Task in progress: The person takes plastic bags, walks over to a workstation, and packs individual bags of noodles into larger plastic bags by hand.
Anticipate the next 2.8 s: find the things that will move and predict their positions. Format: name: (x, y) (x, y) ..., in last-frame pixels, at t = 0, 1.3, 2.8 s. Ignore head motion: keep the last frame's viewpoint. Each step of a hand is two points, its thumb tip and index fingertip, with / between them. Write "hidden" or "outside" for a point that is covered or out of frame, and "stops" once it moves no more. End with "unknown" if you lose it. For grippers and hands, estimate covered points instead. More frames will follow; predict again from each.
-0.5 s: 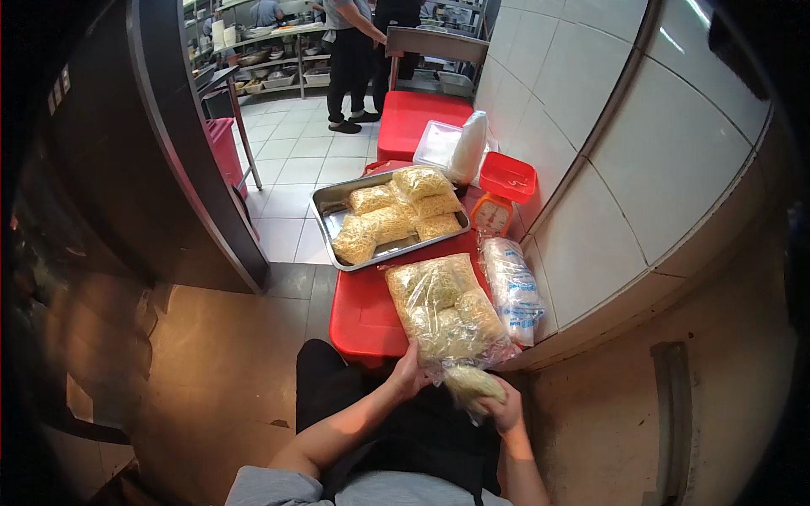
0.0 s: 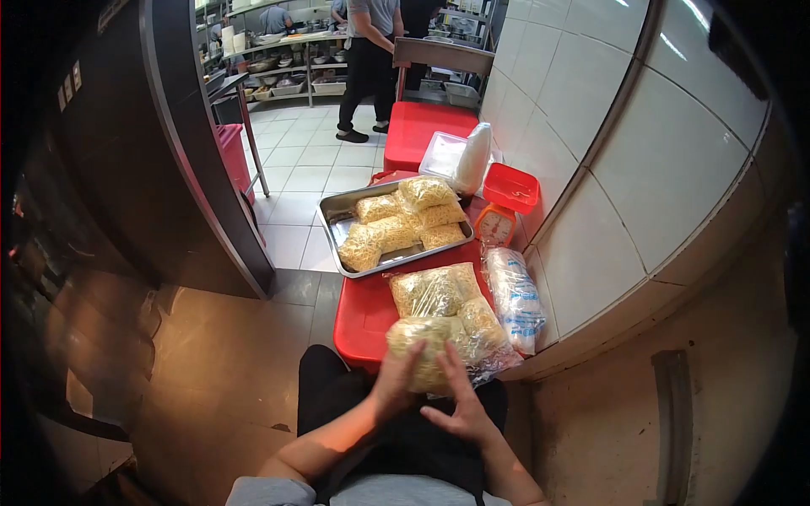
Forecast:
small bag of noodles: (421, 348) (389, 343) (370, 321)
left hand: (421, 345)/(428, 333) (382, 331)/(394, 328) (387, 400)/(411, 381)
right hand: (427, 400)/(440, 358) (455, 342)/(452, 318) (507, 400)/(509, 376)

